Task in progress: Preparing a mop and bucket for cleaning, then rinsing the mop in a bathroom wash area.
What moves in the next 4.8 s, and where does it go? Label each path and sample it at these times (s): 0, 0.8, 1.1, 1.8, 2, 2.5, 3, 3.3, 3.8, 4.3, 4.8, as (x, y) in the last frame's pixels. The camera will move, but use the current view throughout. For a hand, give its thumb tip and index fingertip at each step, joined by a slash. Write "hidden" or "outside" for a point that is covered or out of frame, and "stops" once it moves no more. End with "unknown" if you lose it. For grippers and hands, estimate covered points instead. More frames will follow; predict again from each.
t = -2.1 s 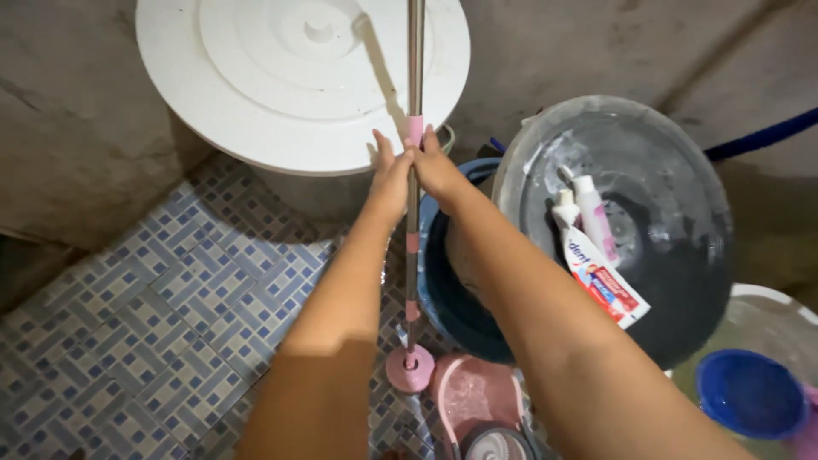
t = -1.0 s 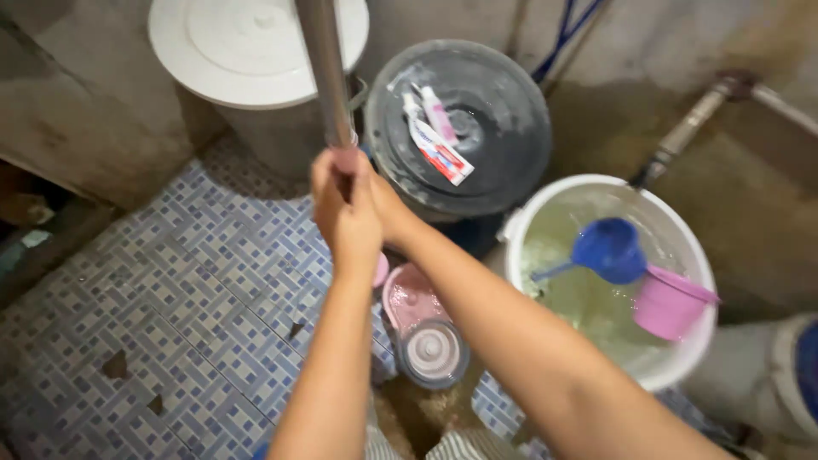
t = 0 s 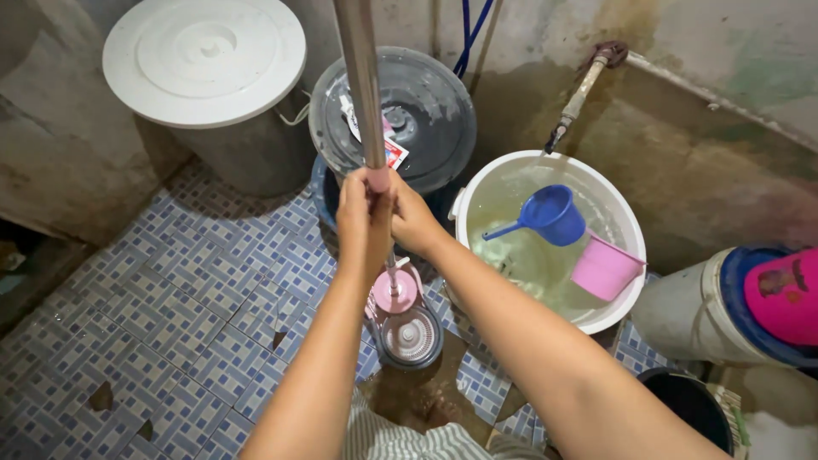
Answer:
pink and steel spin mop: (380, 189) (380, 224) (395, 206) (382, 224) (375, 224) (380, 234) (381, 203) (384, 147) (385, 163) (375, 201) (384, 162)
left hand: (389, 188)/(374, 171) (396, 222)/(387, 208) (408, 193)/(393, 188) (386, 220)/(384, 201) (378, 219)/(377, 200) (377, 229)/(372, 216) (385, 200)/(379, 188) (397, 135)/(376, 110) (395, 158)/(387, 139) (385, 188)/(379, 174) (401, 142)/(388, 129)
right hand: (371, 204)/(367, 174) (375, 239)/(373, 224) (380, 209)/(379, 212) (376, 231)/(373, 226) (366, 241)/(368, 234) (365, 260)/(362, 244) (377, 226)/(378, 217) (367, 160)/(373, 159) (373, 178)/(373, 183) (363, 218)/(366, 220) (372, 173)/(373, 176)

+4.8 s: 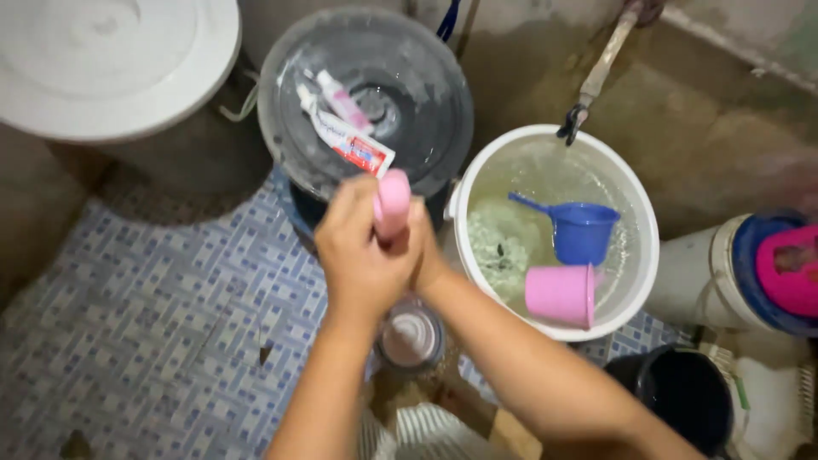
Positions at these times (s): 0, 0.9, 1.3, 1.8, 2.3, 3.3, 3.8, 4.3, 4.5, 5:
pink and steel spin mop: (390, 220) (377, 281) (400, 266) (420, 263) (419, 282) (440, 306) (393, 295) (373, 215) (357, 199) (337, 209)
left hand: (419, 209)/(399, 192) (380, 272)/(362, 254) (407, 260)/(387, 247) (430, 265)/(407, 251) (419, 258)/(404, 251) (449, 282)/(431, 276) (402, 269)/(391, 271) (352, 288)/(317, 237) (382, 280)/(368, 248) (353, 232)/(340, 212)
right hand: (370, 221)/(373, 224) (372, 257)/(366, 251) (393, 248)/(398, 251) (409, 227)/(393, 226) (405, 221)/(395, 218) (441, 251)/(427, 245) (397, 269)/(366, 261) (341, 210)/(360, 220) (307, 195)/(328, 204) (379, 264)/(378, 204)

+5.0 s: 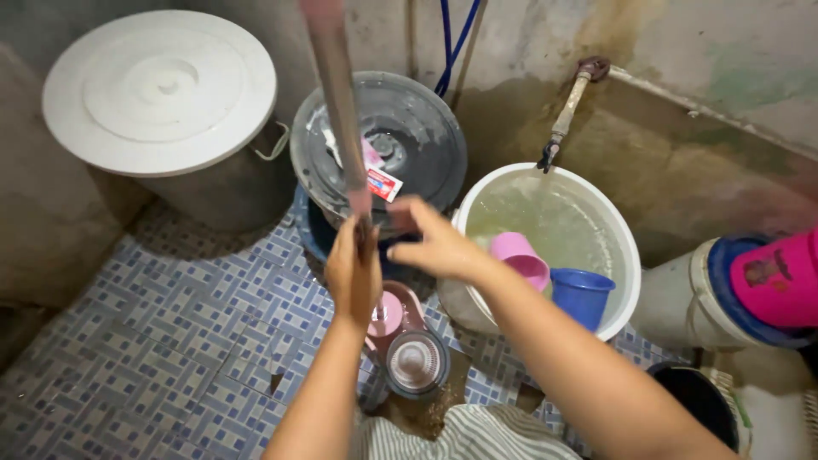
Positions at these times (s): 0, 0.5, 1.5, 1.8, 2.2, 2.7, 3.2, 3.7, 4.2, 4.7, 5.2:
pink and steel spin mop: (360, 211) (328, 167) outside hidden hidden hidden hidden hidden hidden hidden hidden
left hand: (374, 228)/(362, 215) (298, 83)/(279, 27) outside unknown
right hand: (393, 256)/(391, 211) (333, 238)/(336, 231) outside unknown

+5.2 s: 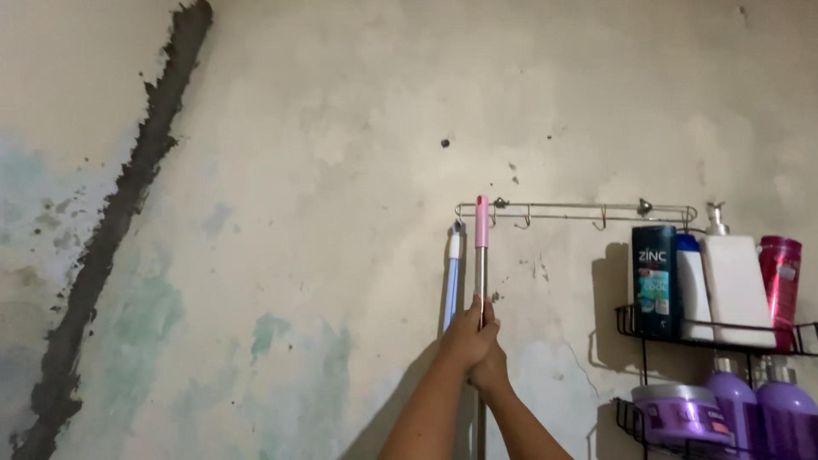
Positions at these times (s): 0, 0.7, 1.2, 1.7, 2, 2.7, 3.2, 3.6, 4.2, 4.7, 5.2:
pink and steel spin mop: (482, 330) (482, 341) (486, 348) (478, 367) (478, 371) (485, 414) (485, 427) (485, 427) hidden hidden hidden
left hand: (497, 323)/(477, 294) (502, 346)/(479, 309) (505, 341)/(484, 304) (490, 357)/(474, 322) (491, 366)/(472, 332) (476, 409)/(455, 378) outside/(504, 441) outside unknown
right hand: (465, 339)/(492, 303) (468, 353)/(499, 315) (476, 342)/(499, 308) (459, 364)/(493, 332) (465, 363)/(493, 336) (484, 426)/(512, 386) outside outside unknown

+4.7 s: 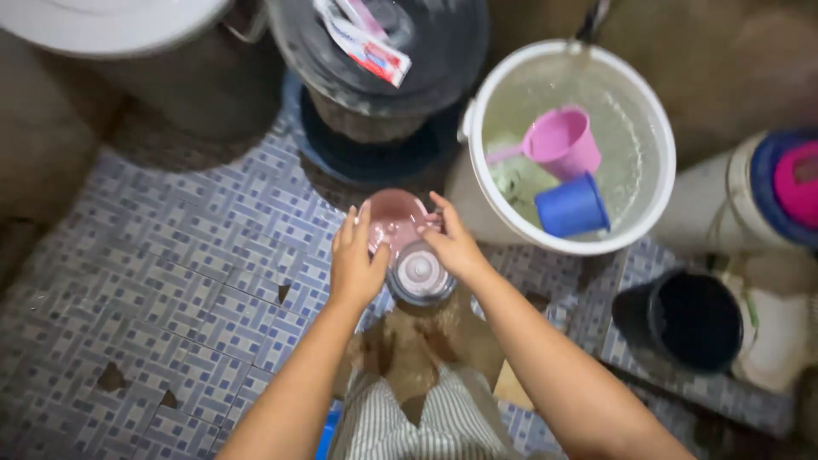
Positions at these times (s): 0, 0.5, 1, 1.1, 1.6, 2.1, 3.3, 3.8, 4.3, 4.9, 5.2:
pink mop bucket with spinner basket: (408, 247) (402, 251) (404, 254) (402, 255) (408, 274) (433, 328) (432, 344) (392, 268) (378, 270) (383, 265) (383, 265)
left hand: (386, 245)/(365, 203) (387, 268)/(370, 250) (392, 278)/(371, 270) (389, 283)/(369, 271) (381, 291)/(372, 283) (393, 309)/(390, 309) (378, 285)/(372, 294) (380, 294)/(356, 295) (409, 311)/(387, 320) (380, 293)/(350, 287) (376, 259)/(357, 245)
right hand: (421, 233)/(431, 194) (421, 260)/(428, 233) (436, 254)/(451, 245) (437, 246)/(446, 249) (435, 255)/(446, 260) (459, 284)/(471, 289) (435, 260)/(448, 258) (424, 251)/(436, 246) (413, 275)/(407, 256) (408, 284)/(403, 265) (411, 257)/(404, 237)

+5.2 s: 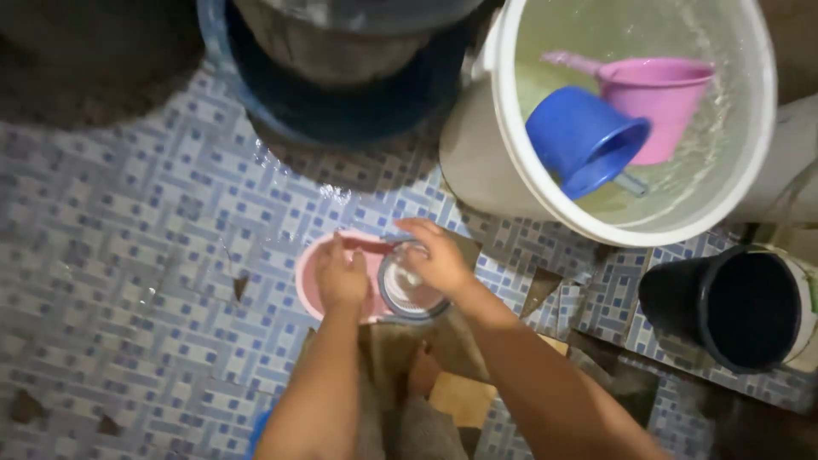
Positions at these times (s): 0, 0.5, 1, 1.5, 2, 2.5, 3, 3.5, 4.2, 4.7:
pink mop bucket with spinner basket: (374, 277) (374, 277) (374, 277) (374, 277) (374, 277) (374, 277) (374, 277) (374, 277) (357, 272) (283, 297)
left hand: (356, 253)/(330, 233) outside outside outside outside outside (499, 122)/(466, 96) (378, 283)/(354, 265) (331, 291)/(300, 257) (230, 341)/(203, 323)
right hand: (405, 254)/(394, 227) outside outside outside outside outside (469, 130)/(469, 92) (412, 276)/(415, 237) (436, 260)/(455, 222) (386, 233)/(380, 220)

